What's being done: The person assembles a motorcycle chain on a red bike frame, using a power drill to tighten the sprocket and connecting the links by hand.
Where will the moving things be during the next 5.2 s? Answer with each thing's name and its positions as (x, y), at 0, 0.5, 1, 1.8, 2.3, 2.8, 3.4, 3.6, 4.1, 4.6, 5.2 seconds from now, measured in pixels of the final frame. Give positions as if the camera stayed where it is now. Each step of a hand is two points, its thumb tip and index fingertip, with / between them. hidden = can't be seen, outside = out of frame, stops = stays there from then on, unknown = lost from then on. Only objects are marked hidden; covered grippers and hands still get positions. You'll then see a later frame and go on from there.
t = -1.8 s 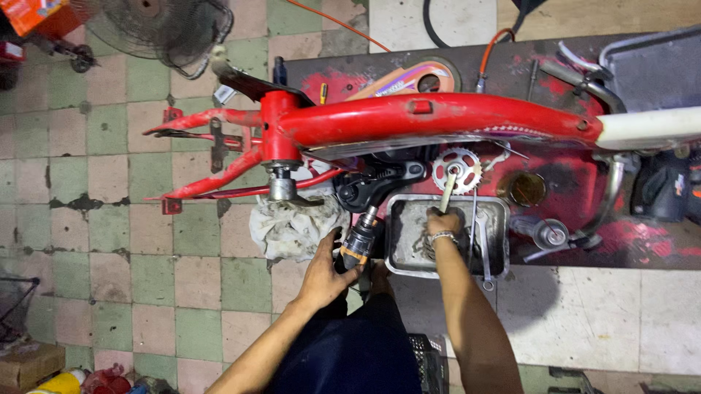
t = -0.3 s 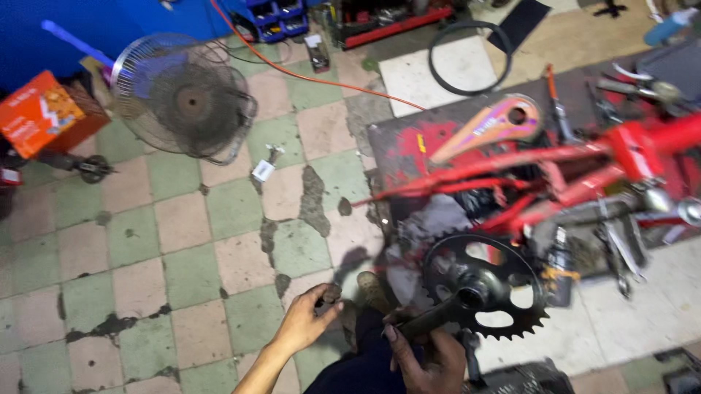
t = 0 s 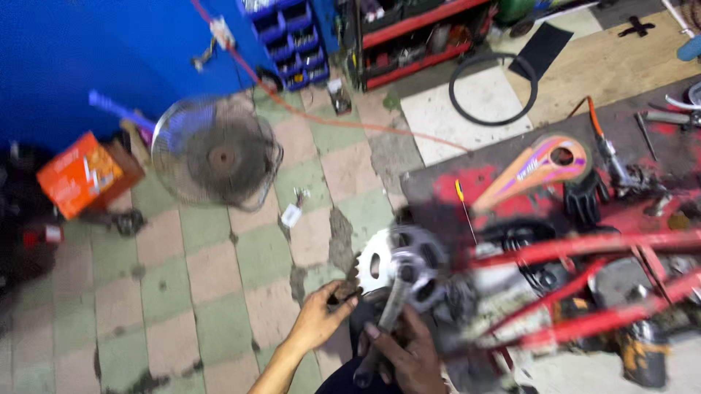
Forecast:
chainring with crank arm: (400, 274) (389, 130) (466, 127) (563, 80) (648, 78) (600, 108) (608, 100) (604, 104) (608, 96) (604, 87) (612, 98)
dark crank arm: (673, 223) (673, 223) (673, 223) hidden hidden hidden hidden hidden hidden (645, 280) (626, 291)
left hand: (354, 301)/(349, 286) (333, 151)/(334, 144) (427, 88)/(432, 92) (537, 69)/(541, 82) (633, 71)/(647, 80) (631, 103)/(620, 112) (625, 93)/(624, 98) (624, 99)/(623, 105) (624, 90)/(627, 92) (621, 79)/(620, 85) (625, 91)/(624, 98)
right hand: (371, 331)/(375, 302) (354, 145)/(359, 141) (441, 119)/(449, 126) (546, 68)/(549, 81) (535, 136)/(531, 153) (635, 168)/(637, 184) (556, 157)/(561, 170) (600, 150)/(611, 151) (582, 174)/(570, 185) (675, 285)/(655, 281) (661, 282)/(620, 282)

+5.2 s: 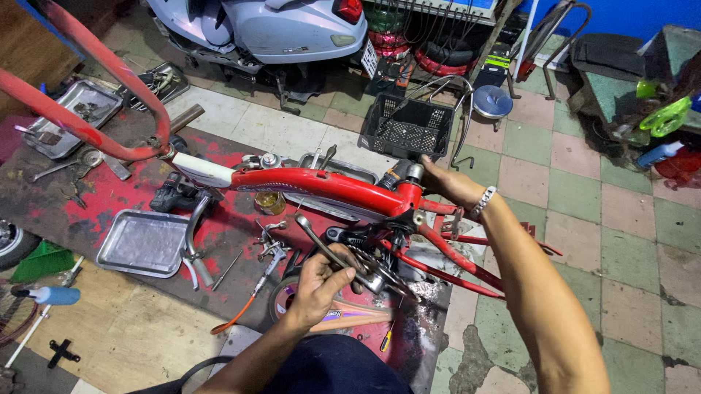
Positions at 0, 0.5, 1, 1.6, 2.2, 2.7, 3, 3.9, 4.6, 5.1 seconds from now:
chainring with crank arm: (370, 274) (375, 256) (387, 240) (388, 241) (387, 238) (390, 233) (387, 229) (374, 225) stops
dark crank arm: (418, 166) (446, 158) (407, 142) (418, 145) (419, 144) (420, 144) (420, 142) (405, 146) stops
left hand: (352, 271)/(355, 267) (354, 262)/(372, 267) (366, 254)/(381, 256) (373, 251)/(373, 261) (386, 255)/(389, 251) (393, 255)/(389, 241) (391, 251)/(389, 242) (323, 299)/(324, 299) (329, 230)/(326, 224) (324, 251)/(323, 248)
right hand: (423, 158)/(413, 172) (465, 153)/(469, 136) (397, 117)/(406, 105) (416, 118)/(426, 110) (419, 116)/(430, 112) (420, 117)/(431, 110) (424, 115)/(436, 110) (336, 298)/(337, 291) (293, 279)/(300, 273) (287, 278)/(295, 275)

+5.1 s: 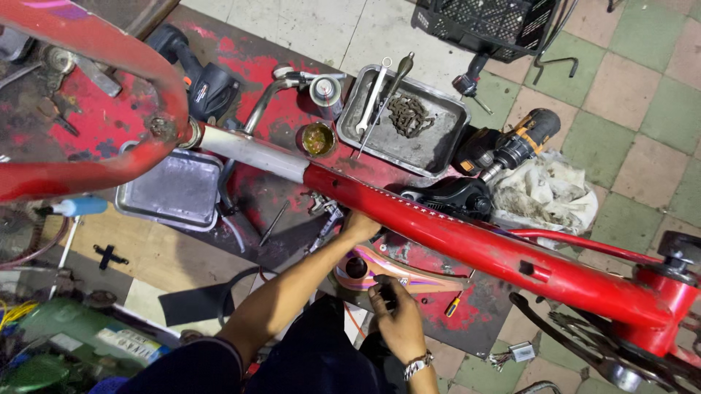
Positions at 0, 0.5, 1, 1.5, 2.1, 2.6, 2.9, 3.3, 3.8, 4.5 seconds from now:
orange and black power drill: (524, 140) (517, 122) (429, 162) (372, 290) (407, 288) (424, 297) (453, 320) (457, 325) stops
left hand: (392, 214)/(388, 207) (522, 142)/(508, 115) (401, 215)/(396, 185) (365, 324)/(358, 274) (395, 311)/(400, 275) (433, 324)/(431, 277) (462, 348)/(476, 306) (476, 357)/(495, 322) stops
right hand: (370, 294)/(376, 283) (355, 318)/(365, 307) (360, 336)/(372, 323) (399, 313)/(415, 305) (416, 320)/(416, 318) outside outside outside outside outside

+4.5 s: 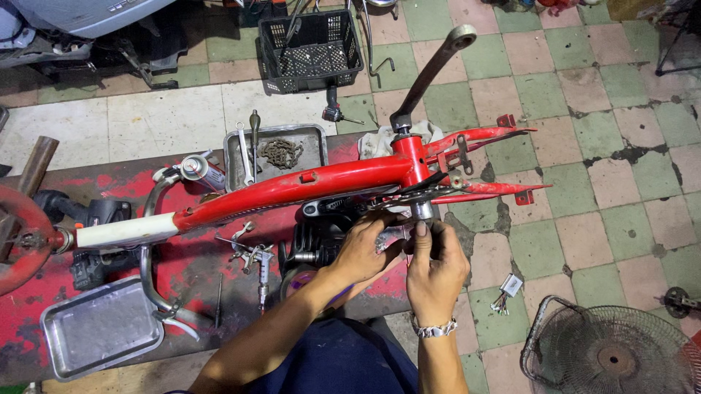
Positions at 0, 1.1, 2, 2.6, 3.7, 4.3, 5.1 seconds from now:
chainring with crank arm: (417, 198) (417, 198) (417, 198) (428, 197) (429, 209) (428, 211) (430, 205)
orange and black power drill: (383, 240) (377, 243) (472, 347) (469, 310) (483, 321) (471, 323) (479, 324)
left hand: (403, 246)/(399, 214) (389, 252)/(373, 214) (430, 347)/(459, 308) (412, 234)/(405, 207) (416, 237)/(416, 218) (431, 235)/(407, 224) (420, 229)/(410, 221)
right hand: (421, 224)/(422, 226) (439, 230)/(412, 241) (404, 325)/(408, 312) (423, 302)/(430, 288) (429, 298)/(440, 279) (431, 305)/(445, 286) (445, 308)/(452, 291)

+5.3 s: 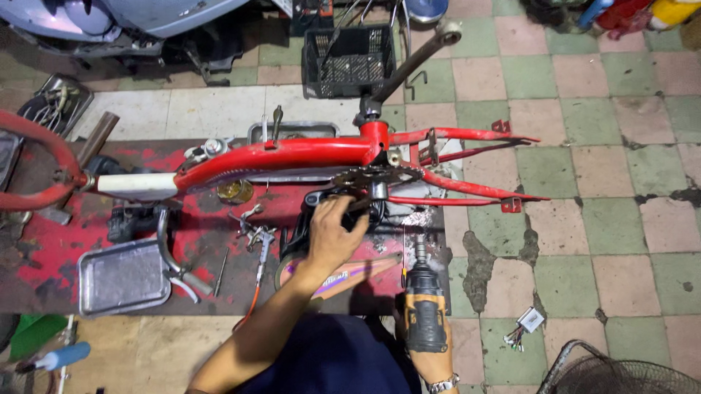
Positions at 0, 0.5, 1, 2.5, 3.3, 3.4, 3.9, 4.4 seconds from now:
orange and black power drill: (424, 306) (409, 280) (390, 245) (379, 244) stops
dirty metal chain: hidden hidden hidden (299, 150) (263, 193) (265, 206) (317, 260) (324, 258)
left hand: (365, 215)/(354, 200) (391, 289)/(370, 244) (380, 268)/(386, 227) (306, 166)/(308, 160) (265, 216)/(262, 203) (261, 232)/(260, 218) (284, 256)/(287, 237) (293, 249)/(302, 237)
right hand: (400, 314)/(406, 303) (392, 291)/(401, 273) (377, 259)/(395, 243) (336, 323)/(342, 316) (296, 245)/(305, 225) (289, 239)/(295, 213) (347, 263)/(348, 252) (366, 259)/(365, 246)

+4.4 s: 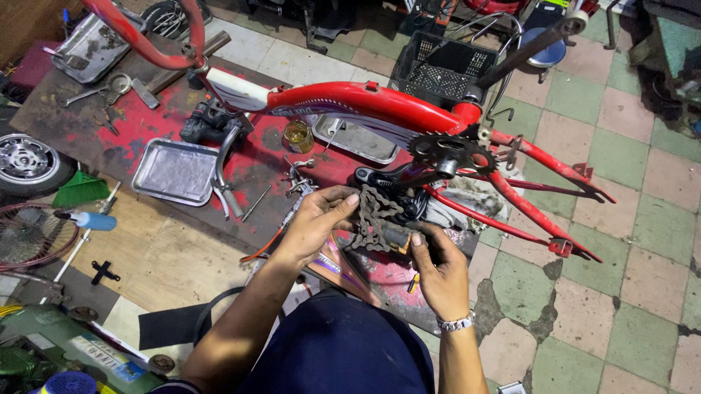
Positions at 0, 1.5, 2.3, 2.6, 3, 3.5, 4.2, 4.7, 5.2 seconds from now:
dirty metal chain: (375, 221) (386, 224) (374, 216) (372, 224) (375, 245) (368, 237) (363, 247) (351, 245) (344, 245)
stained metal tray: (357, 136) (357, 136) (357, 136) (357, 136) (357, 136) (378, 128) (297, 214) (267, 233) (293, 221)
long dark-handled screwdriver: (359, 99) (359, 99) (359, 99) (359, 99) (359, 99) (354, 81) (296, 174) (278, 189) (297, 177)
silver wrench: (342, 100) (342, 100) (342, 100) (342, 100) (342, 100) (339, 90) (278, 173) (262, 187) (286, 178)
left hand: (353, 199)/(361, 195) (374, 234)/(368, 223) (342, 175)/(344, 176) (365, 150)/(366, 149) (376, 143)/(378, 142) (358, 156)/(356, 159) (273, 230)/(271, 221) (240, 243)/(241, 242) (270, 229)/(270, 226)
right hand: (413, 239)/(414, 228) (385, 222)/(383, 226) (374, 211)/(367, 227) (373, 228)/(364, 241) (372, 241)/(360, 253) (366, 235)/(355, 247) (360, 246)/(354, 260) (350, 242)/(343, 255) (342, 242)/(336, 255)

